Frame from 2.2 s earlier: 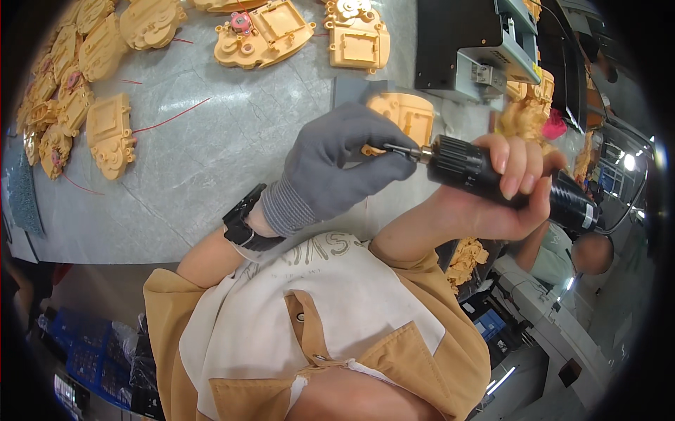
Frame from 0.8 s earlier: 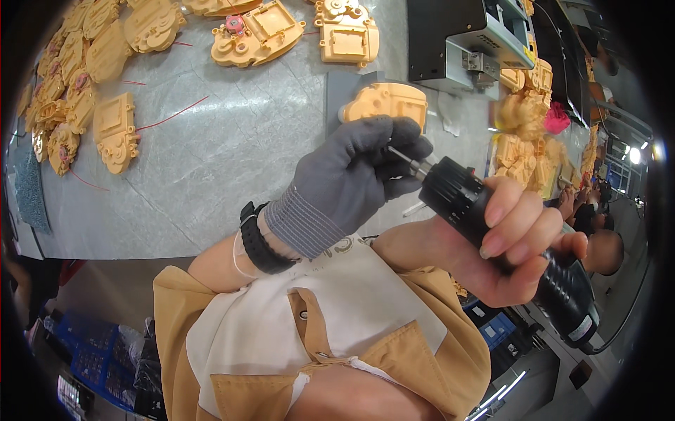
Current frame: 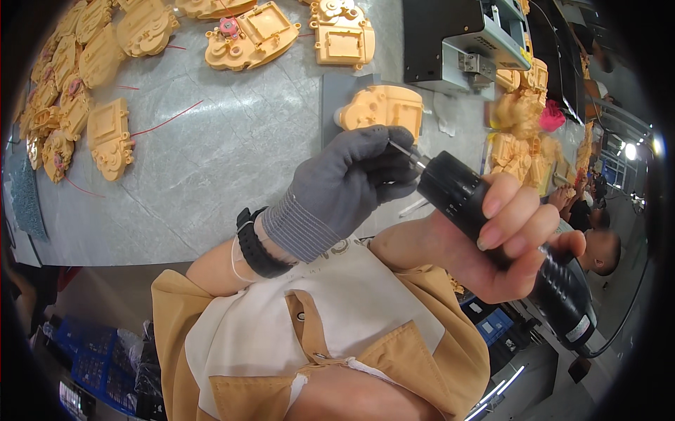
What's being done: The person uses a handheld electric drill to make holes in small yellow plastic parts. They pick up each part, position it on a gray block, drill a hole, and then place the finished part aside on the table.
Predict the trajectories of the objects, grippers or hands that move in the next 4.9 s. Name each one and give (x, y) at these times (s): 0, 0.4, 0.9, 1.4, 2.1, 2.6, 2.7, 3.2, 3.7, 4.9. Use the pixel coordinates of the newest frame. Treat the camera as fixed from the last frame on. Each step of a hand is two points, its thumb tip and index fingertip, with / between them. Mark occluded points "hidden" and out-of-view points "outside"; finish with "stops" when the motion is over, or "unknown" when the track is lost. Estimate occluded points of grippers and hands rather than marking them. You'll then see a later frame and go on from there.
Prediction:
black electric screwdriver: (502, 240) (502, 241) (505, 241) (517, 189) (541, 240) (530, 228) (532, 229) (535, 213) (569, 124) (535, 145)
left hand: (358, 130)/(393, 134) (356, 132)/(392, 137) (353, 127)/(399, 135) (337, 119)/(378, 129) (503, 27)/(498, 6) (479, 49)/(475, 18) (485, 47)/(474, 17) (500, 52)/(510, 15) (350, 112)/(335, 42) (400, 32)/outside
right hand: (538, 275)/(590, 241) (534, 276)/(591, 239) (538, 272)/(595, 236) (547, 194)/(602, 165) (548, 232)/(579, 222) (536, 216)/(558, 204) (536, 218)/(557, 203) (543, 200)/(565, 192) (553, 82)/(578, 92) (527, 113)/(539, 114)

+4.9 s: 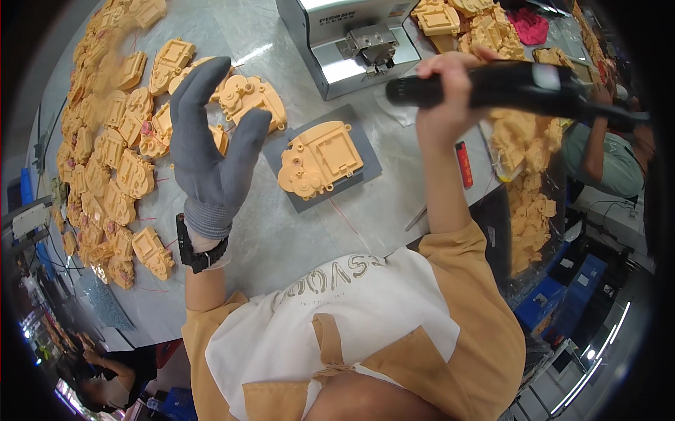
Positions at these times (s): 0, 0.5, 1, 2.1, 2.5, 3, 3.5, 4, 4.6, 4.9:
black electric screwdriver: (490, 87) (507, 58) (524, 22) (584, 79) (557, 43) (560, 45) (561, 133) (526, 59) (498, 83) (396, 159)
gray fixture block: (323, 160) (323, 160) (323, 160) (323, 160) (323, 160) (323, 160) (323, 160) (323, 160) (338, 156) (336, 165)
left hand: (246, 109)/(216, 61) (217, 149)/(190, 111) (268, 212)/(237, 168) outside (272, 127)/(274, 125) (279, 133)/(275, 130) (373, 40)/(360, 40) (278, 226)/(253, 170) (335, 191)/(303, 140) (332, 192)/(287, 147)

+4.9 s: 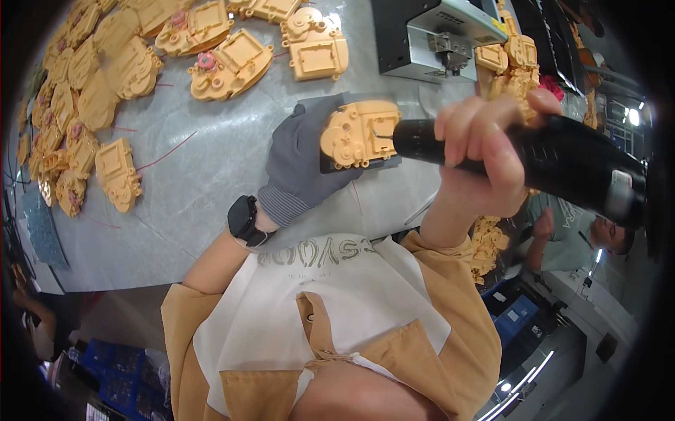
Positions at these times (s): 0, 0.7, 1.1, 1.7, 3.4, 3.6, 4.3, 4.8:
black electric screwdriver: (517, 154) (483, 77) (477, 80) (484, 100) (480, 183) (489, 188) (488, 182) (487, 191)
yellow plastic gearbox housing: (361, 134) (363, 136) (362, 134) (362, 133) (151, 301) (147, 256) (154, 296) hidden
gray fixture block: (355, 137) (341, 128) (340, 128) (339, 124) (338, 138) stops
left hand: (347, 161)/(328, 100) (355, 168)/(348, 101) (356, 167)/(349, 101) (360, 162)/(338, 97) (145, 311)/(143, 292) (141, 288)/(131, 283) (157, 283)/(144, 285) (264, 51)/(310, 11)
right hand: (496, 137)/(536, 71) (439, 59)/(460, 2) (407, 67)/(444, 17) (435, 83)/(474, 43) (463, 169)/(498, 142) (472, 169)/(503, 146) (476, 162)/(499, 142) (475, 171)/(501, 151)

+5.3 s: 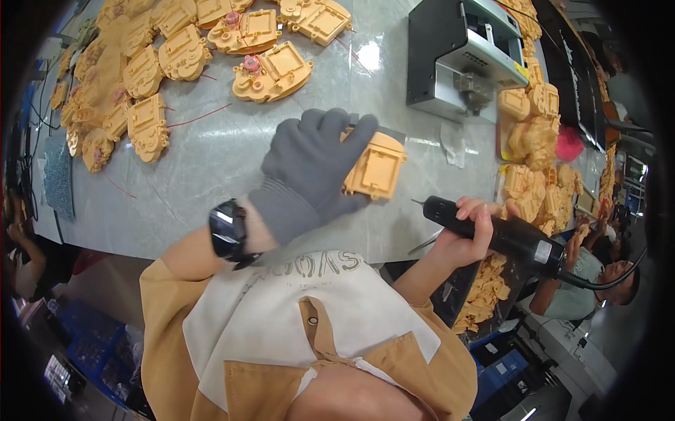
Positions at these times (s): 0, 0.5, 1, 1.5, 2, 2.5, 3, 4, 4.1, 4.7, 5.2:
black electric screwdriver: (496, 234) (553, 200) (532, 187) (480, 216) (464, 217) (469, 218) (462, 218) (570, 178) (565, 138) (439, 255) (406, 216)
gray fixture block: (371, 149) (371, 149) (362, 160) (358, 159) (356, 157) (355, 154) (356, 153) (364, 158) (363, 158) (361, 155) (359, 151)
left hand: (360, 186)/(369, 112) (375, 189)/(396, 134) (361, 196)/(355, 138) (363, 197)/(356, 136) (360, 199)/(360, 135) (359, 193)/(361, 134) (361, 193)/(362, 134) (358, 189)/(349, 127) (360, 185)/(346, 123) (360, 194)/(358, 130) (358, 196)/(361, 129)
right hand: (487, 212)/(511, 198) (546, 168)/(584, 164) (516, 157)/(561, 135) (456, 194)/(517, 153) (438, 190)/(500, 155) (447, 206)/(525, 162) (431, 198)/(503, 168) (561, 145)/(588, 131) (547, 93)/(582, 97) (419, 246)/(510, 213) (373, 202)/(422, 155)

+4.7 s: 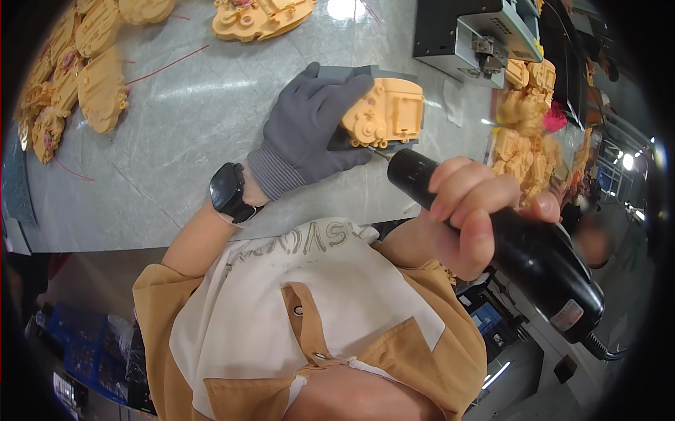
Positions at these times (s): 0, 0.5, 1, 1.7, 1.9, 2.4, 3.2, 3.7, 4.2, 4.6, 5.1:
black electric screwdriver: (498, 234) (478, 192) (540, 199) (578, 156) (577, 100) (537, 157) (518, 122) (518, 103) (517, 106) (546, 207) (522, 202)
yellow plastic gearbox housing: (383, 113) (385, 114) (381, 110) (380, 111) (386, 112) (382, 117) (385, 119) (383, 116) (382, 120) (387, 111) (142, 282)
gray fixture block: (367, 107) (368, 103) (366, 106) (368, 111) (374, 112) (365, 112) (366, 108) (366, 105) (367, 109) (379, 123) (379, 123)
left hand: (362, 151)/(370, 79) (360, 153)/(374, 79) (363, 147)/(371, 74) (359, 148)/(365, 77) (361, 149)/(370, 79) (358, 151)/(365, 76) (365, 154)/(365, 80) (365, 153)/(368, 76) (365, 155)/(368, 81) (382, 114)/(366, 62) (132, 293)/(137, 269)
right hand: (475, 222)/(566, 199) (423, 169)/(507, 128) (532, 180)/(574, 177) (573, 111)/(597, 126) (554, 59)/(575, 65) (511, 106)/(571, 84) (513, 91)/(553, 68) (489, 61)/(542, 42) (449, 49)/(519, 50) (542, 171)/(570, 150) (537, 198)/(549, 181)

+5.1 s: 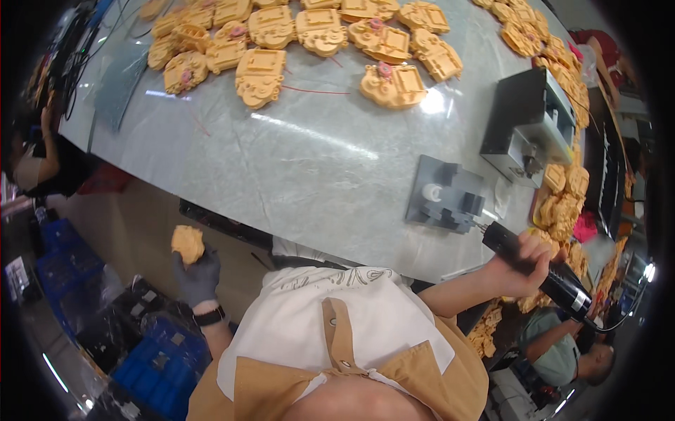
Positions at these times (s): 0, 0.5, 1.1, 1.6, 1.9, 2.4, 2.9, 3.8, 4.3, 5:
black electric screwdriver: (538, 268) (531, 299) (532, 298) (585, 186) (578, 198) (561, 263) (590, 179) (579, 200) (541, 244) (537, 243)
yellow plastic housing with red wire: (259, 77) (274, 70) (469, 211) (468, 207) (454, 183) (469, 180) (450, 181) (447, 180) (447, 180) (453, 178)
gray fixture block: (446, 195) (446, 195) (463, 211) (462, 209) (452, 184) (451, 182) (449, 181) (448, 179) (444, 177) (445, 171)
left hand: (174, 245)/(188, 230) (289, 98)/(273, 66) (449, 232)/(477, 210) (450, 224)/(488, 197) (442, 203)/(478, 172) (470, 230)/(508, 167) (423, 203)/(451, 156) (422, 204)/(446, 150) (426, 206)/(449, 152) (440, 222)/(461, 194)
right hand: (550, 264)/(561, 252) (541, 287)/(557, 279) (542, 287)/(561, 281) (579, 159)/(598, 164) (564, 175)/(589, 174) (563, 235)/(595, 234) (569, 151)/(591, 154) (565, 171)/(588, 174) (534, 223)/(575, 208) (545, 237)/(580, 212)

